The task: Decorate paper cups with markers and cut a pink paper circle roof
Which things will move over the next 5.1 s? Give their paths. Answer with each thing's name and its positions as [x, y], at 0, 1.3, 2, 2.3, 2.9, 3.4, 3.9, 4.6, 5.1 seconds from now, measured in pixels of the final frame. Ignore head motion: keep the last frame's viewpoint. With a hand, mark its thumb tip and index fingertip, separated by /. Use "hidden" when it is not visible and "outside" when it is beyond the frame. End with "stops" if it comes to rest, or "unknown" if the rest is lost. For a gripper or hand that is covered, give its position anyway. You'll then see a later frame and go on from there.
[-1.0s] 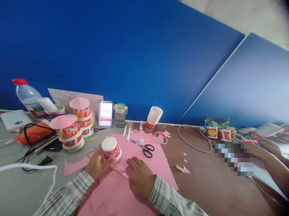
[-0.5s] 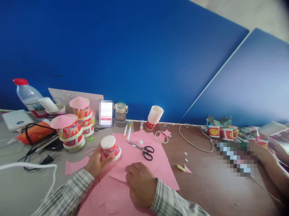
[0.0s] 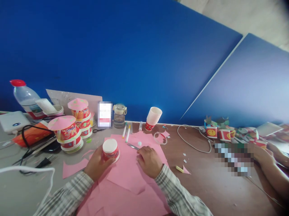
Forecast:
black-handled scissors: [135, 148] [144, 148] [151, 145] [151, 144] [147, 137] hidden hidden [155, 143] [155, 143]
small white round cap: [140, 143] [140, 143] [140, 143] [140, 143] [140, 143] [143, 131] [141, 131] [136, 130] [136, 130]
pink paper sheet: [128, 168] [134, 165] [134, 166] [134, 166] [134, 165] [133, 166] stops
left hand: [114, 158]/[110, 146] [126, 201]/[135, 178] [127, 202]/[134, 179] [127, 201]/[134, 178] [127, 201]/[134, 178] [130, 201]/[134, 178] [127, 201]/[134, 178] [130, 201]/[135, 178] [132, 200]/[134, 179]
right hand: [138, 157]/[136, 154] [144, 151]/[146, 147] [151, 148]/[153, 145] [151, 147]/[153, 144] [149, 137]/[150, 133] [145, 129]/[146, 127] [144, 129]/[142, 130] [134, 127]/[134, 127] [133, 123]/[132, 123]

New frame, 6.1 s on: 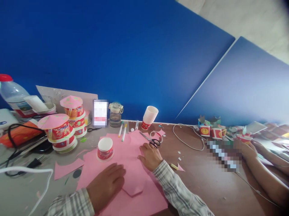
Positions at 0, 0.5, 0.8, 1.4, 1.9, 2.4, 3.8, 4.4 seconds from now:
thin tape ring: [156, 136] [156, 136] [156, 136] [155, 137] [156, 129] [126, 157] [127, 161] [126, 162]
pink paper sheet: [130, 167] [132, 169] [129, 169] [121, 176] stops
left hand: [123, 183]/[127, 179] [119, 179]/[125, 168] [121, 192]/[128, 172] [127, 208]/[132, 177] [126, 214]/[133, 178] [129, 213]/[134, 180] [128, 187]/[128, 188] [129, 188]/[128, 187]
right hand: [138, 155]/[139, 150] [144, 163]/[149, 160] [131, 182]/[130, 160] [155, 137]/[156, 135] [154, 130]/[155, 128] [130, 166]/[125, 170] [128, 177]/[129, 159] [128, 177]/[127, 163]

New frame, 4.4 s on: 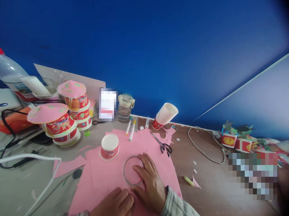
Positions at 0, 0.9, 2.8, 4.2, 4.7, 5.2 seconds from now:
thin tape ring: [134, 170] [132, 171] hidden hidden [135, 164] [131, 172]

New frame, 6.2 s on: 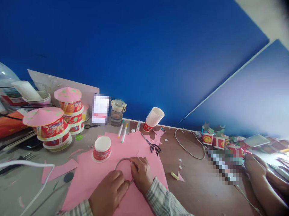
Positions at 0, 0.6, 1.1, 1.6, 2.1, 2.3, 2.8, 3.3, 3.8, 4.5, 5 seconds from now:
white marker with green end: [124, 133] [124, 133] [124, 133] [124, 133] [125, 129] [128, 128] [142, 121] [133, 163] [123, 198] [148, 149] [141, 149]
yellow marker cap: [126, 126] [126, 126] [126, 126] [126, 126] [126, 125] [127, 124] [133, 119] [122, 150] [122, 178] [131, 132] [131, 132]
left hand: [129, 191]/[130, 188] [135, 184]/[132, 162] [133, 185]/[132, 166] [133, 185]/[131, 168] [134, 186]/[130, 168] [133, 185]/[130, 168] [133, 185]/[129, 167] [134, 184]/[133, 166] [131, 184]/[131, 168] [133, 186]/[130, 169] [134, 186]/[130, 169]
right hand: [133, 163]/[129, 162] [131, 161]/[128, 162] [153, 150]/[150, 149] [129, 139]/[129, 135] [122, 134]/[123, 131] [125, 132]/[125, 130] [135, 123]/[134, 122] [128, 163]/[124, 160] outside [150, 147]/[144, 147] [140, 146]/[138, 148]

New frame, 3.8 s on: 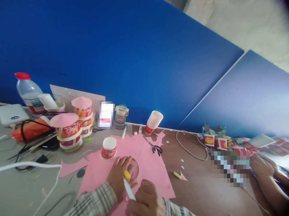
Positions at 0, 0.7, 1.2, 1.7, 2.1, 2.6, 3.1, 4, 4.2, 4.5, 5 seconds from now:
white marker with green end: [129, 189] [150, 147] [144, 148] [144, 146] [144, 145] [141, 146] [138, 147] [142, 148] [147, 152] [153, 170] [162, 174]
yellow marker cap: [127, 175] [133, 134] stops
left hand: [136, 181]/[135, 167] [137, 182]/[134, 167] [138, 182]/[134, 167] [138, 182]/[134, 168] [139, 181]/[134, 168] [138, 181]/[134, 159] [138, 180]/[134, 159] [137, 181]/[134, 160] [138, 181]/[134, 160] [137, 182]/[133, 161] [137, 181]/[133, 162]
right hand: [129, 208]/[119, 204] [151, 145]/[146, 146] [143, 145]/[140, 147] unknown

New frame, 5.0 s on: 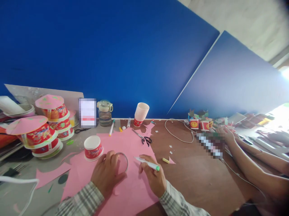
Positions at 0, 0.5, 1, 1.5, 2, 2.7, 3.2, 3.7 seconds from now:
thin tape ring: [120, 163] [121, 164] [120, 164] [123, 164] [121, 167] hidden hidden [123, 171]
white marker with green end: [148, 163] [129, 161] [128, 162] [129, 162] [142, 180] [119, 200] [117, 200] [135, 195]
left hand: [126, 175]/[121, 158] [125, 173]/[121, 157] [121, 176]/[120, 156] [118, 172]/[123, 158] [117, 177]/[123, 159] [117, 178]/[125, 166] [118, 178]/[125, 166] [116, 180]/[125, 166]
right hand: [142, 163]/[139, 159] [126, 168]/[121, 156] [125, 171]/[120, 158] [124, 170]/[120, 158] [138, 182]/[129, 177] [112, 200]/[107, 192] [111, 196]/[105, 190] [129, 195]/[124, 190]

